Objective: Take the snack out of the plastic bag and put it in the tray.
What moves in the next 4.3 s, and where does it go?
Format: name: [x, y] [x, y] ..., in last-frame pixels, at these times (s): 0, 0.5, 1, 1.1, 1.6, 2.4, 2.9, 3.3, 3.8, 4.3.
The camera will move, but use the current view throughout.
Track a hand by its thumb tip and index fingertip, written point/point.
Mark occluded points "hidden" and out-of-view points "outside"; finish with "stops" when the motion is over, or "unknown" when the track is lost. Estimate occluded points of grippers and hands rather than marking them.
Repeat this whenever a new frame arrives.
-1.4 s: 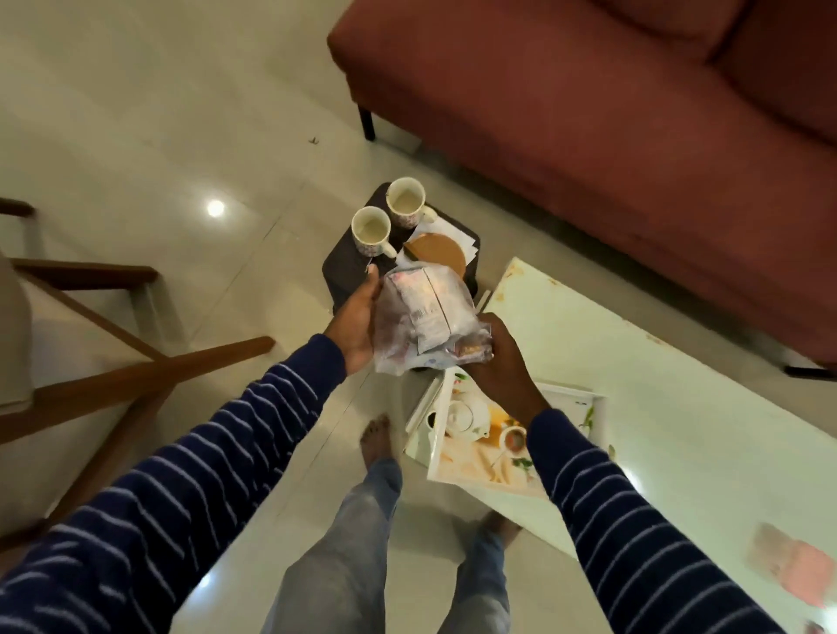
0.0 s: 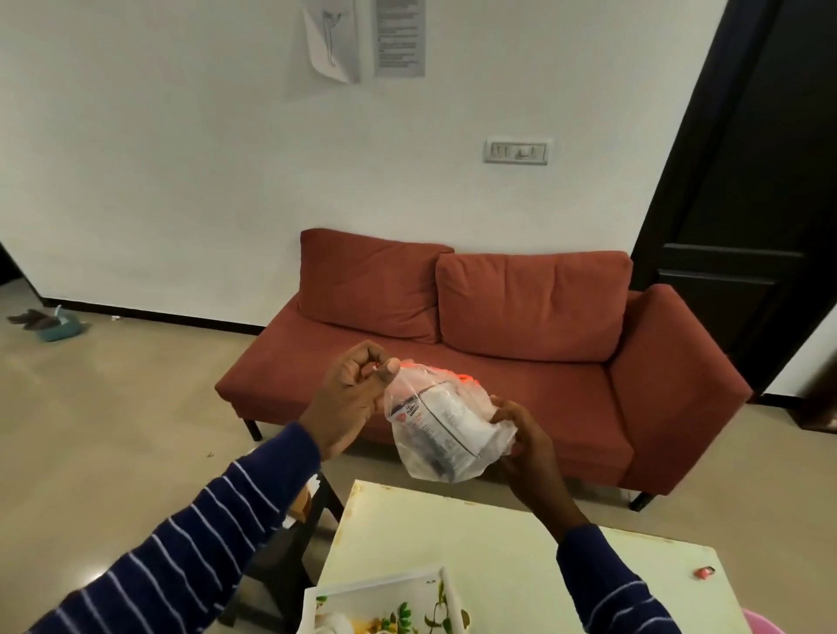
clear plastic zip bag with red seal: [442, 421] [388, 424] [412, 449] [419, 443] [421, 414] [407, 412] [352, 339] [357, 335] [385, 383] [403, 416]
salted peanuts packet: [445, 425] [404, 431] [439, 467] [436, 472] [437, 446] [391, 444] [346, 395] [345, 380] [363, 435] [397, 459]
left hand: [394, 361]/[390, 370] [415, 343]/[407, 333] [398, 352]/[392, 299] [396, 348]/[387, 299] [397, 318]/[398, 307] [364, 269]/[369, 272] [264, 197]/[278, 203] [274, 201]/[291, 214] [337, 234]/[347, 253] [374, 288]/[352, 274]
right hand: [471, 457]/[486, 423] [412, 362]/[411, 318] [387, 357]/[393, 342] [393, 350]/[399, 338] [397, 315]/[413, 313] [387, 275]/[383, 288] [448, 291]/[442, 309] [474, 312]/[466, 329] [403, 280]/[400, 298] [395, 282]/[386, 294]

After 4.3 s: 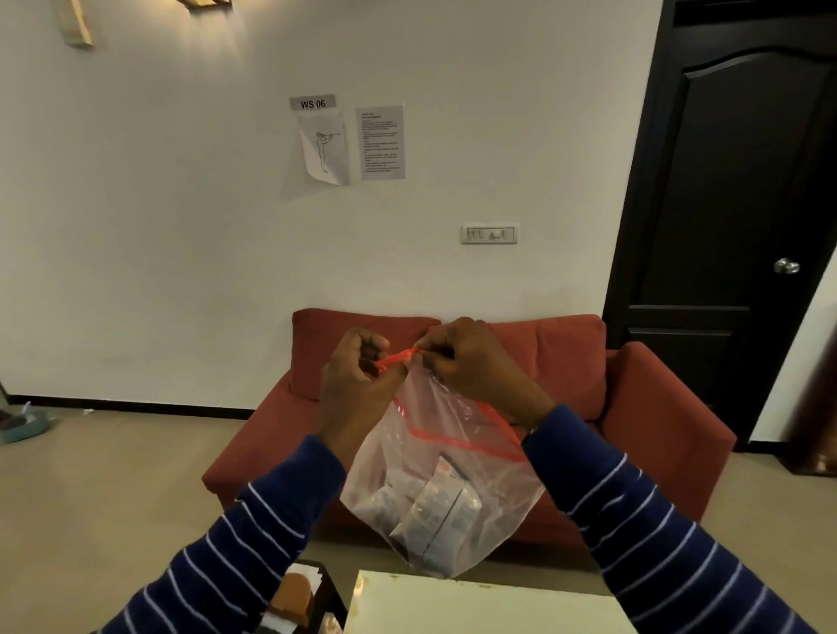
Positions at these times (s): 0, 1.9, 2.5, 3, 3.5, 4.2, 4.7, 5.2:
clear plastic zip bag with red seal: [438, 473] [429, 542] [400, 580] outside outside outside outside outside
salted peanuts packet: [438, 514] hidden [429, 485] outside outside stops
left hand: [404, 360]/[386, 350] [413, 486]/[415, 436] [363, 576]/[365, 523] outside outside outside outside outside
right hand: [421, 354]/[414, 364] [415, 482]/[407, 465] [458, 472]/[455, 463] outside/[480, 628] outside outside unknown

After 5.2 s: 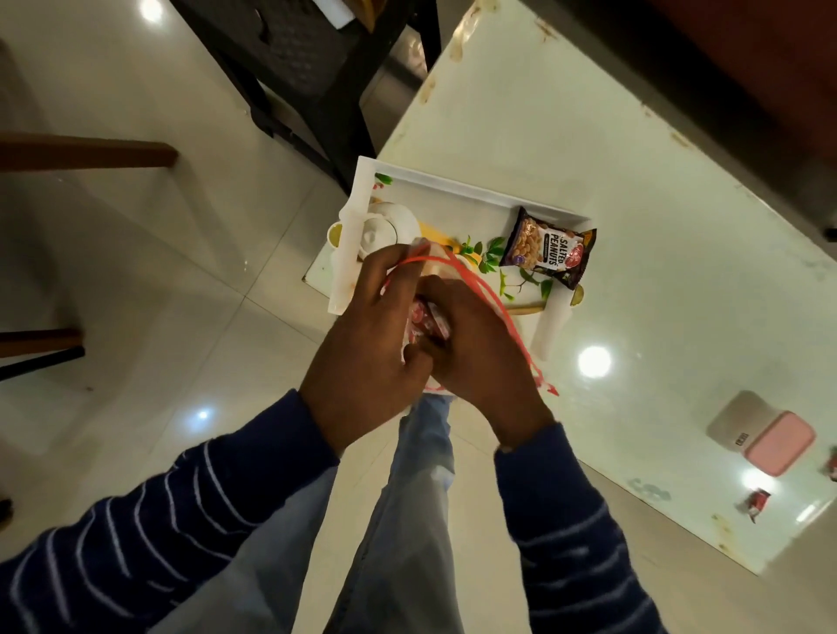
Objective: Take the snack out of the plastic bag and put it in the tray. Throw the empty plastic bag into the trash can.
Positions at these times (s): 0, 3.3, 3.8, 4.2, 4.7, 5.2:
clear plastic zip bag with red seal: [458, 294] [426, 310] [418, 328] [415, 368] [450, 364] hidden
red and yellow aloo bhujia packet: [425, 322] [531, 321] stops
red and yellow aloo bhujia packet: hidden hidden [543, 289] [554, 264] [516, 272] [535, 283]
left hand: [435, 340]/[427, 253] [403, 352]/[409, 272] [365, 325]/[381, 273] [381, 347]/[377, 330] [444, 396]/[420, 309] unknown

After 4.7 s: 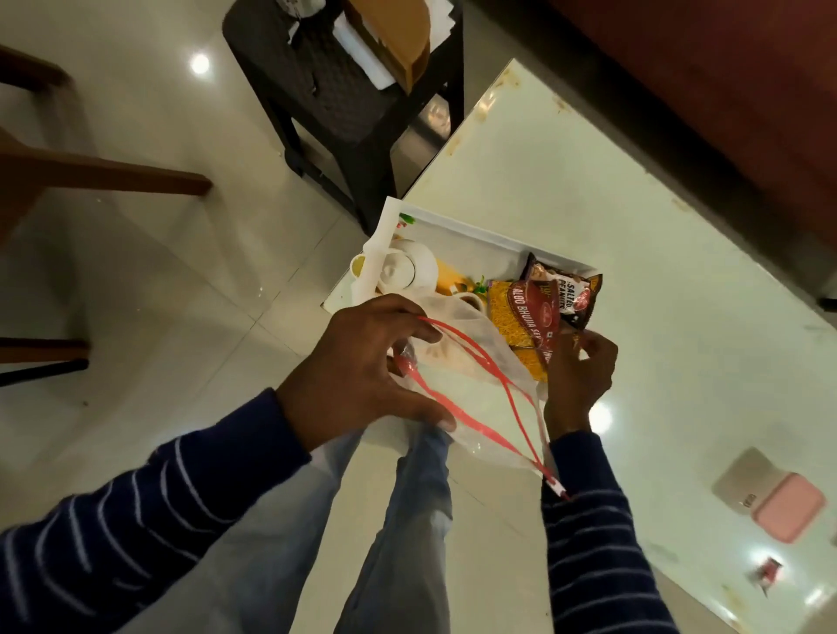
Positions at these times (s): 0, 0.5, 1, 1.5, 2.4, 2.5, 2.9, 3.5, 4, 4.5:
clear plastic zip bag with red seal: [471, 386] [684, 211] hidden hidden hidden hidden hidden hidden hidden outside
left hand: [465, 414]/[444, 333] outside/[776, 36] unknown
right hand: [570, 333]/[579, 336] outside unknown

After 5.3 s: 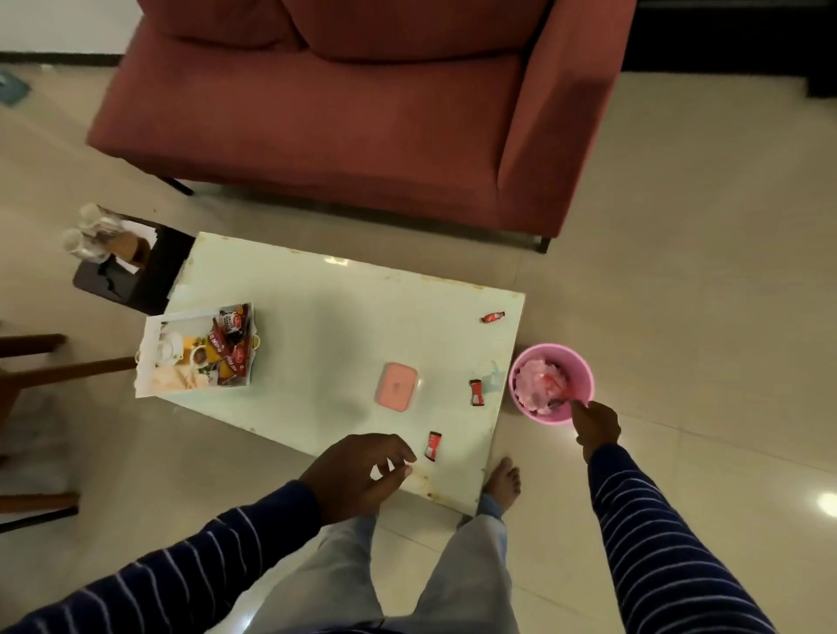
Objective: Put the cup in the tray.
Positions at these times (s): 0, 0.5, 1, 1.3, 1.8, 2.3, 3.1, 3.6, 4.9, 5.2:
clear plastic zip bag with red seal: [547, 386] [497, 410] [497, 410] [497, 410] [497, 410] hidden hidden hidden hidden hidden
white patterned mug: [81, 244] [81, 244] [81, 244] [81, 244] [81, 244] [81, 244] [81, 244] [81, 244] [122, 326] [150, 332]
left hand: [410, 466]/[414, 460] [209, 406]/[216, 370] [62, 385]/outside outside outside outside outside [11, 255]/[5, 224] [107, 335]/[122, 304] [134, 344]/[149, 313]
right hand: [573, 406]/[574, 415] [447, 390]/[442, 392] [231, 372]/[247, 317] [162, 375]/[163, 305] [22, 344]/outside outside outside [30, 247]/[41, 241] [109, 340]/[99, 346] [134, 347]/[125, 352]

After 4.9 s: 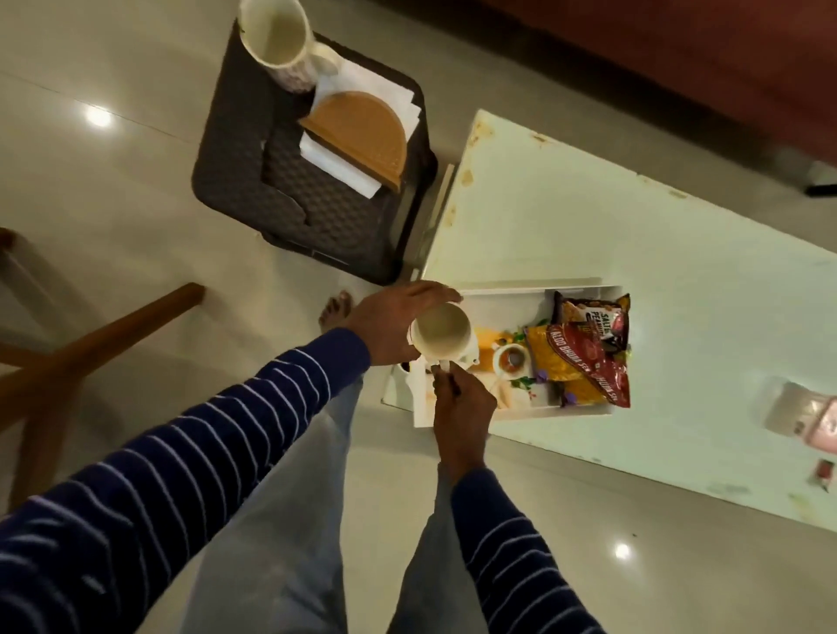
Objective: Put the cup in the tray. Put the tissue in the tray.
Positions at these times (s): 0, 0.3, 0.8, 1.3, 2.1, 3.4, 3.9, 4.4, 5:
white patterned mug: [279, 39] [279, 39] [279, 39] [279, 39] [305, 27] [457, 399] [449, 401] stops
left hand: [427, 356]/[455, 297] [438, 355]/[464, 300] [423, 343]/[455, 281] [257, 107]/[214, 39] [312, 74]/outside [445, 417]/[476, 374] [434, 413]/[474, 372] [389, 230]/[368, 171] [318, 105]/[313, 112]
right hand: [441, 369]/[436, 384] [451, 365]/[444, 377] [448, 359]/[465, 351] [353, 135]/[363, 120] [342, 63]/[341, 58] [456, 432]/[454, 432] [446, 432]/[446, 431] [496, 316]/[508, 302] [389, 140]/[388, 155]

